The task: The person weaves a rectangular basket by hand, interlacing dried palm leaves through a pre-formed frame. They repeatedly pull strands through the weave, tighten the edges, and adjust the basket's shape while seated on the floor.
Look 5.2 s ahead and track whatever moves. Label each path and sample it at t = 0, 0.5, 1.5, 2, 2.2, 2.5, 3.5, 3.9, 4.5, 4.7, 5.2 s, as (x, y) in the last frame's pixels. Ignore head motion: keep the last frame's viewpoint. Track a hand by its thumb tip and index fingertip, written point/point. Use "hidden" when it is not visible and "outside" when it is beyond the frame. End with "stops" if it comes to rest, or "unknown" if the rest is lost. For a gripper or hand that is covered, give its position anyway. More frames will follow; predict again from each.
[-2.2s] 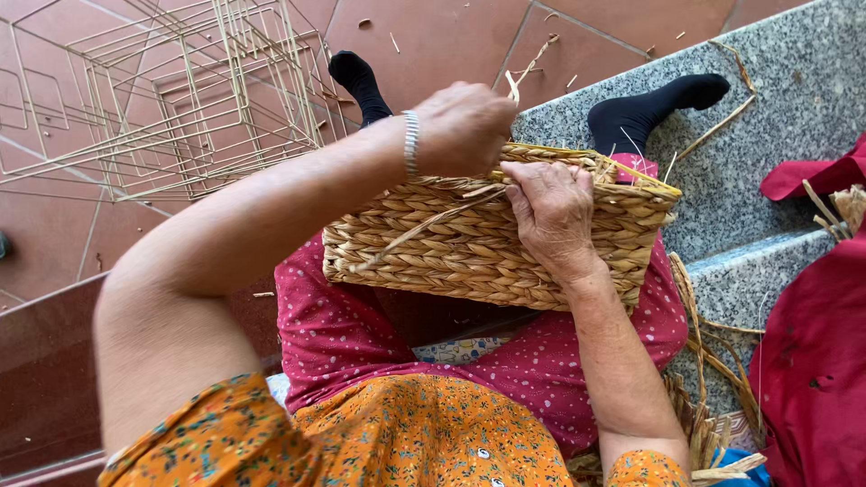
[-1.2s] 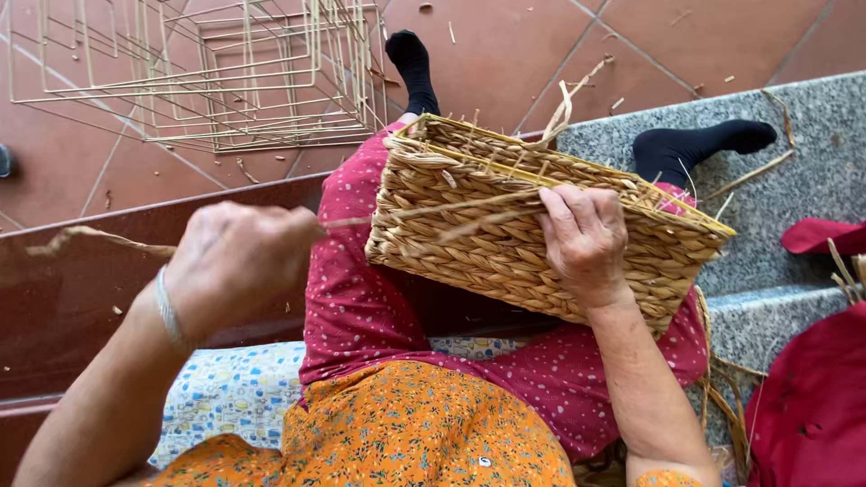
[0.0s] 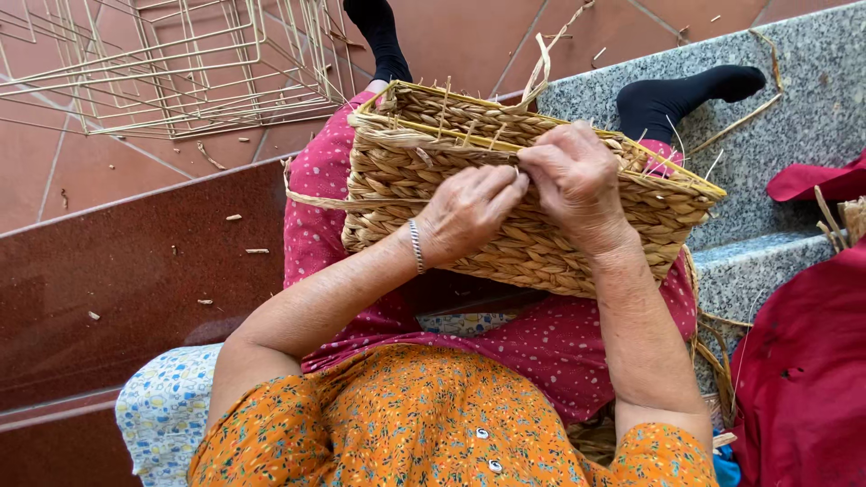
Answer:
rectangular woven basket: (528, 196) (539, 199) (514, 188) (514, 188) (514, 188) (490, 209) (483, 185) (511, 175) (532, 178) (533, 180) (540, 189)
long dried palm strand: hidden hidden (759, 269) (416, 259) (299, 264) (102, 273) (307, 216) (286, 203) (378, 218) (378, 213) (392, 214)
thin dried palm strand: (352, 204) (354, 201) (376, 226) (376, 226) (376, 226) (376, 226) (376, 226) (376, 226) (372, 240) stops
left hand: (510, 199)/(524, 178) (457, 174)/(466, 169) (475, 164)/(497, 154) (336, 176)/(371, 183) unknown
right hand: (525, 158)/(525, 151) (540, 147)/(551, 156) (723, 329)/(723, 325) (499, 320)/(504, 294) (497, 223)/(499, 205) (532, 178)/(541, 149) (559, 208)/(562, 194) (568, 192)/(570, 185) (535, 207)/(537, 201) (528, 202)/(530, 197) (539, 176)/(558, 154)

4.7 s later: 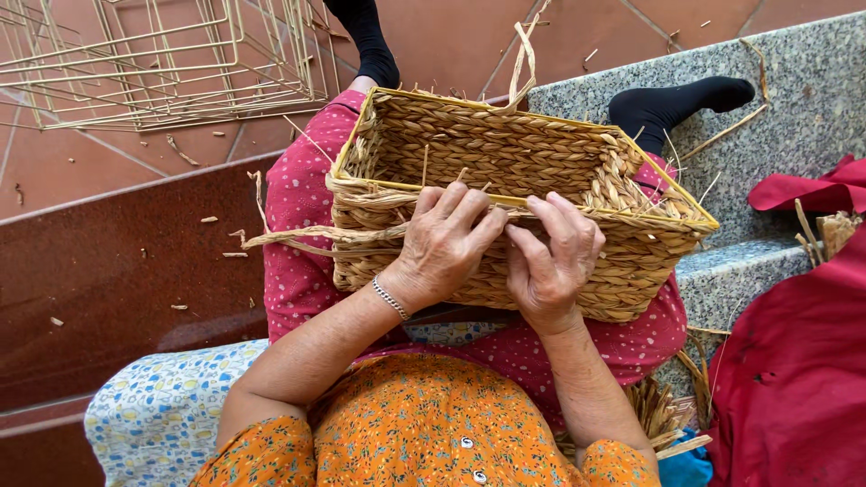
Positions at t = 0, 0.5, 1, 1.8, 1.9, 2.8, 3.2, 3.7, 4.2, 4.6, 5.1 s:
long dried palm strand: (352, 235) (367, 236) (307, 235) (359, 165) (356, 157) (337, 153) (402, 254) (327, 233) (303, 204) (342, 186) (312, 133)
thin dried palm strand: (345, 252) (349, 252) (420, 233) (321, 251) (319, 256) (279, 254) (279, 254) (314, 253) (329, 234) (322, 235) (285, 249)
left hand: (495, 232)/(503, 210) (467, 269)/(474, 234) (396, 241)/(395, 230) (469, 247)/(479, 225) (468, 256)/(483, 228) (417, 201)/(413, 190) (386, 262)/(386, 263) (410, 262)/(411, 248) (445, 279)/(454, 252) (454, 214)/(455, 201) (414, 181)/(416, 159)
right hand: (510, 230)/(513, 228) (521, 203)/(542, 184) (499, 232)/(496, 213) (493, 205)/(489, 196) (488, 203)/(482, 195) (481, 201)/(495, 208) (482, 200)/(496, 202) (489, 206)/(468, 196) (480, 205)/(474, 198) (478, 206)/(468, 199) (464, 222)/(457, 204)

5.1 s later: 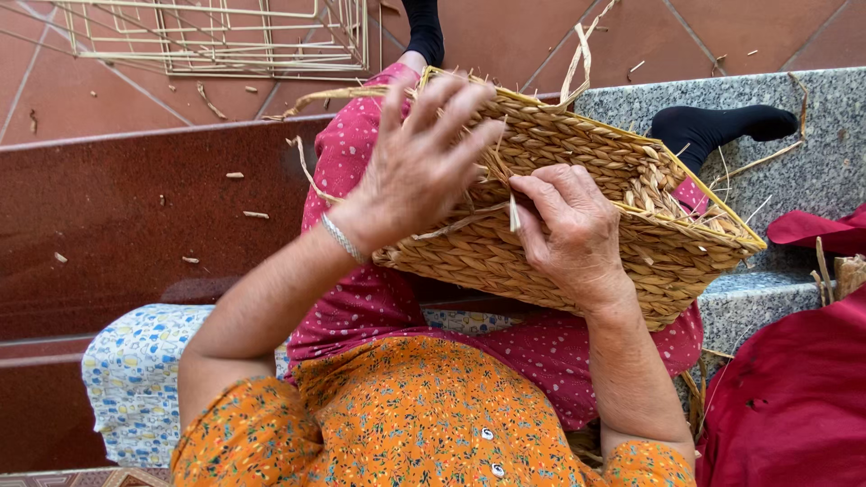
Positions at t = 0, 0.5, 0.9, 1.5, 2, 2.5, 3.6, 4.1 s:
rectangular woven basket: (566, 200) (564, 201) (566, 202) (559, 204) (560, 207) (545, 208) stops
long dried palm strand: (386, 92) (363, 228) (370, 180) (445, 83) (438, 111) (377, 101) (388, 223) (326, 223)
thin dried palm strand: (338, 202) (338, 202) (363, 208) (368, 185) (361, 191) (377, 216) (317, 193) (346, 175)
left hand: (479, 155)/(488, 133) (467, 231)/(450, 230) (460, 242)/(458, 206) (475, 264)/(500, 237) (482, 201)/(473, 197) (471, 152)/(473, 112) (425, 187)/(418, 171) (417, 226)/(425, 200)
right hand: (520, 205)/(519, 185) (519, 179)/(529, 187) (517, 168)/(509, 159) (510, 178)/(516, 172) (507, 189)/(508, 178) (480, 200)/(487, 186) (487, 174)/(500, 165) (468, 220)/(464, 191)

